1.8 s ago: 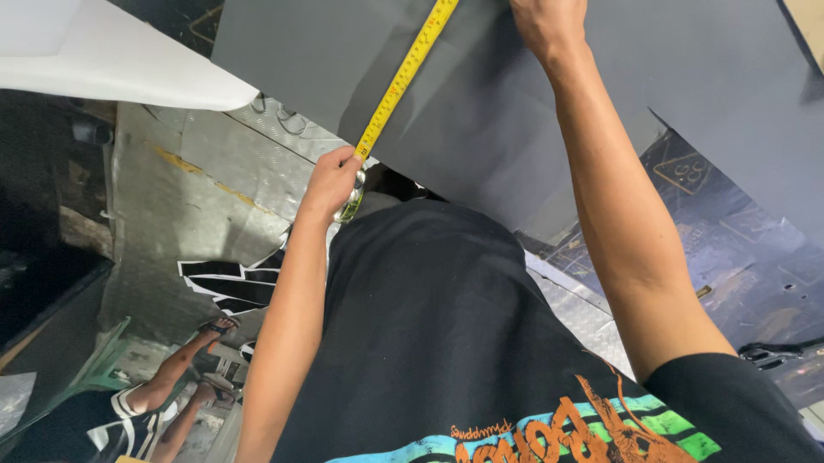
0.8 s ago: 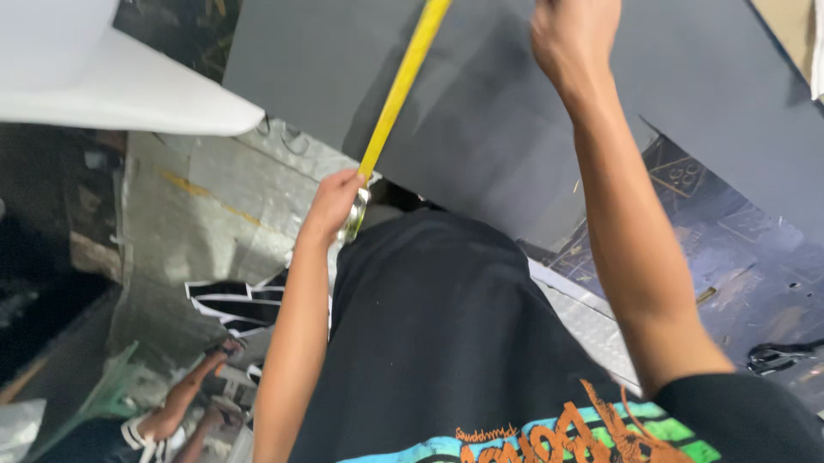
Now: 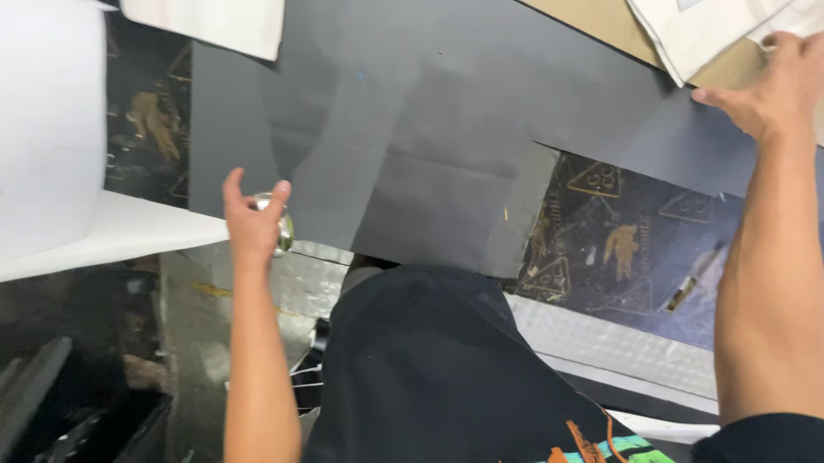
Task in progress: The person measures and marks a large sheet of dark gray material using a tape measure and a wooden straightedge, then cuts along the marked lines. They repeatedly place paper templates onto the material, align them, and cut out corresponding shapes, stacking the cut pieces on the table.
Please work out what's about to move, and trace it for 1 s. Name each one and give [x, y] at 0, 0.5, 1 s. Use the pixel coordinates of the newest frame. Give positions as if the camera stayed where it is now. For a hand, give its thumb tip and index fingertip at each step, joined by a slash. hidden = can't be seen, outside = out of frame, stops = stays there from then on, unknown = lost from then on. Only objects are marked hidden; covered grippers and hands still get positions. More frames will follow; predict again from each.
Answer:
long wooden straightedge: [682, 54] [764, 43] [619, 108]
small marking pen: [789, 66] [752, 105] [718, 141]
right hand: [702, 98]/[771, 51] [729, 110]/[803, 56] [688, 148]/[705, 141]

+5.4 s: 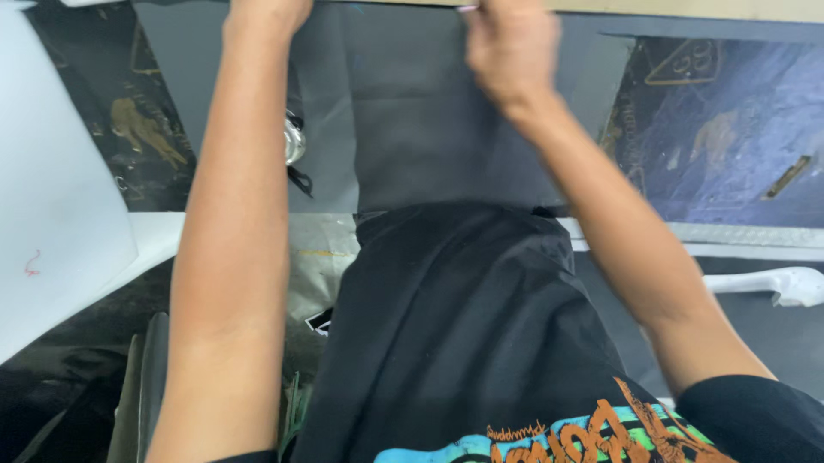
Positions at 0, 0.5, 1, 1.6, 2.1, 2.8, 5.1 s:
silver tape measure with yellow blade: [291, 139] [291, 139] [244, 80] [229, 105] stops
long wooden straightedge: [579, 5] outside outside [629, 148] [471, 190] [452, 176] [430, 200]
small marking pen: [467, 8] hidden hidden hidden [460, 296] [448, 312] [455, 291]
right hand: [472, 7]/[477, 3] [714, 0]/outside outside [632, 241]/[632, 248] [449, 289]/[452, 290] [437, 300]/[441, 300] [460, 294]/[458, 291]

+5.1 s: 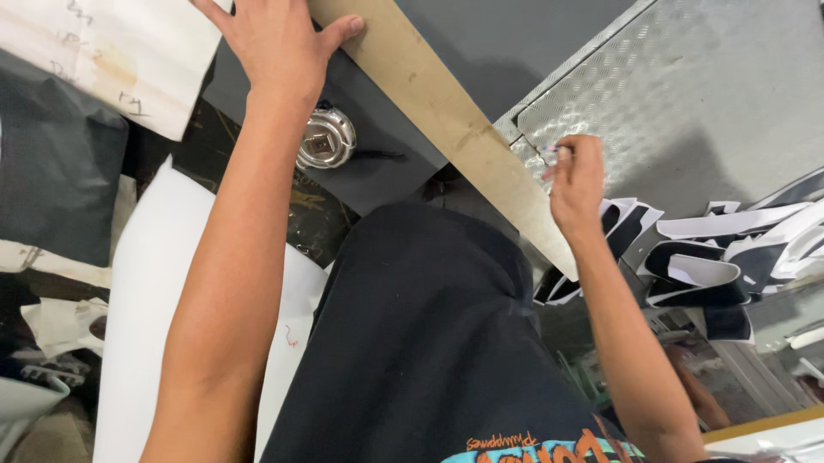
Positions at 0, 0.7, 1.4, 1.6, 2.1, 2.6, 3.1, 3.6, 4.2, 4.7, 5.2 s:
silver tape measure with yellow blade: [324, 139] [324, 139] [324, 139] [324, 139] [236, 213] [239, 200] stops
long wooden straightedge: [418, 87] outside outside outside hidden hidden hidden hidden hidden hidden hidden
small marking pen: [554, 154] outside outside hidden outside hidden hidden hidden hidden hidden hidden
white paper template with yellow stain: [109, 45] [109, 45] [109, 45] [109, 45] [109, 45] [109, 45] outside outside outside outside hidden
left hand: [353, 33]/outside [434, 103]/[387, 37] [518, 60]/[487, 7] [398, 102]/[353, 85] [262, 187]/[211, 200] [261, 138]/[191, 142] [207, 34]/[179, 15] [237, 43]/[235, 38] [190, 22]/[129, 24] [167, 7]/[109, 12] outside
right hand: [562, 154]/[559, 151] outside unknown

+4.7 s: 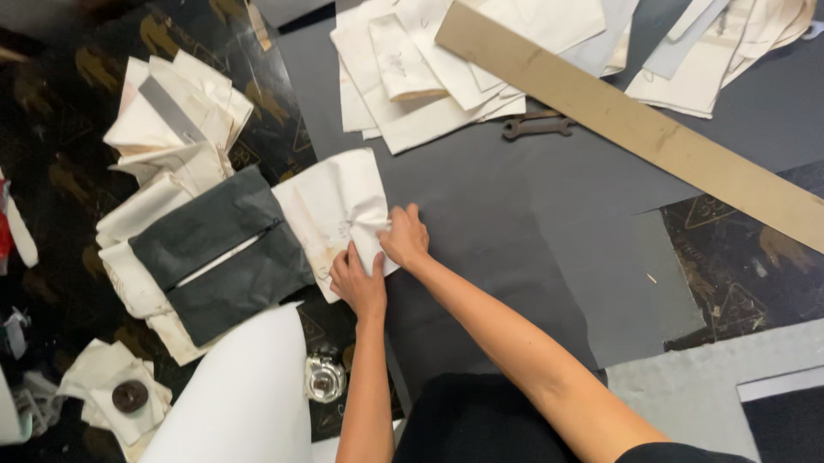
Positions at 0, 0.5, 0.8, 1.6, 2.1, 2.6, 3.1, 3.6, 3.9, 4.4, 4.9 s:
white paper template with yellow stain: [337, 221] [599, 9] outside [757, 43] stops
paper template with patterned stripe and scribbles: [547, 23] [547, 23] [547, 23] [547, 28] [597, 13] [444, 233] [419, 259] [424, 286] [425, 272] [435, 274] [419, 277]
left hand: [381, 256]/[352, 244] [394, 221]/[377, 203] [416, 210]/[402, 186] [412, 214]/[399, 189] [410, 213]/[397, 190] [421, 246]/[411, 225] [439, 287]/[427, 278] [354, 291]/[358, 293] [352, 292]/[355, 290] [388, 359]/[368, 347] [394, 358]/[377, 358]
right hand: [380, 232]/[395, 217] [624, 40]/[629, 28] [662, 30]/[656, 35] [561, 42]/[602, 10] [675, 22]/[683, 15] [469, 317]/[460, 309] [439, 276]/[441, 261] [485, 283]/[477, 268] [488, 267]/[483, 260] [412, 227]/[412, 221] [434, 206]/[428, 199]

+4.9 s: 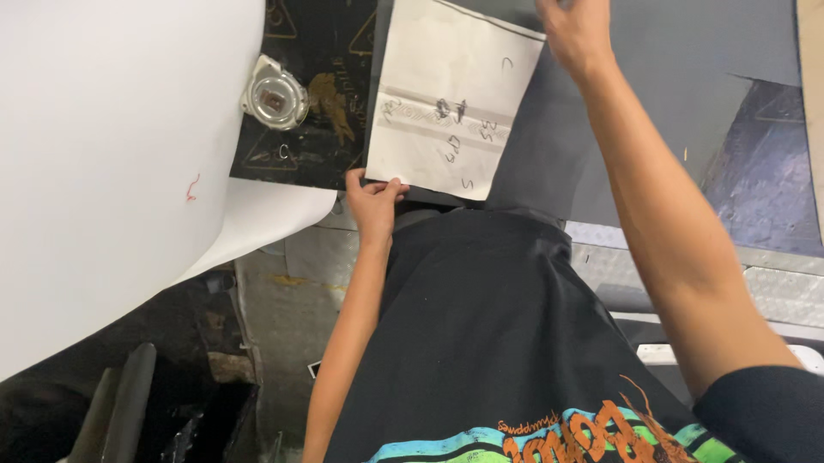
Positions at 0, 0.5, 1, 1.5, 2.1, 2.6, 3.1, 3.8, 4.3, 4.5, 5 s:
paper template with patterned stripe and scribbles: [448, 100] [478, 100] [555, 118] [554, 124] [635, 135] [639, 127] [648, 111] outside outside stops
left hand: [396, 179]/[374, 170] [394, 173]/[378, 171] [410, 166]/[401, 174] [413, 165]/[402, 172] [433, 148]/[429, 110] [434, 151]/[441, 68] [461, 147]/[480, 63] [538, 7]/outside outside outside outside
right hand: [552, 15]/outside [518, 152]/[540, 120] [511, 182]/[542, 146] [549, 176]/[577, 147] [526, 187]/[550, 154] [526, 192]/[541, 160] [514, 176]/[525, 157] [776, 19]/[777, 16] outside outside outside

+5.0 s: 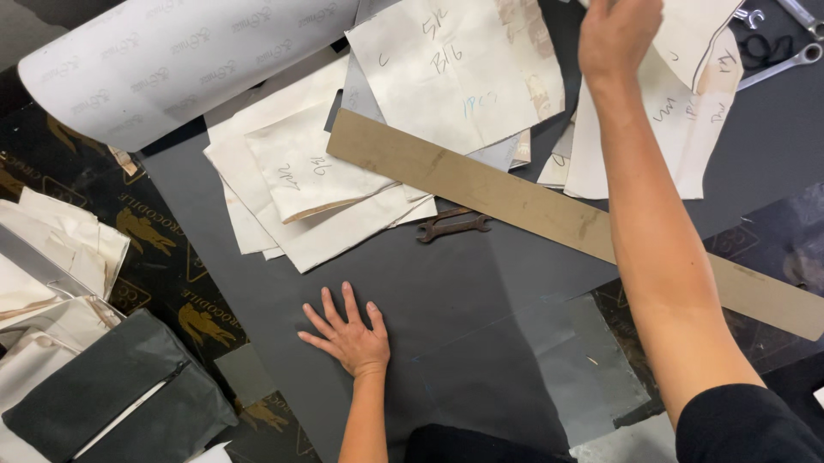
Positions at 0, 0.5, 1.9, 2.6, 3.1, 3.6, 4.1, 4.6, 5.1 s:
folded cream paper template marked 35: [590, 4] [522, 8] hidden hidden hidden hidden hidden hidden hidden
white paper template with brown taped edge: [457, 71] [457, 71] [358, 382] [368, 403] [339, 420] outside [310, 461] outside [367, 417]
left hand: [370, 303]/[346, 283] [368, 299]/[345, 278] [363, 419]/[322, 400] [365, 443]/[336, 414] [373, 414]/[369, 390] [290, 441]/[283, 421] [346, 437]/[367, 411] [363, 442]/[364, 416] [368, 450]/[353, 424]
right hand: outside [547, 34]/[563, 39] [409, 434]/[418, 451] [460, 393]/[473, 392] [412, 454]/[401, 411] [362, 442]/[363, 410] outside/[382, 393] [397, 451]/[393, 385] [473, 358]/[468, 352]

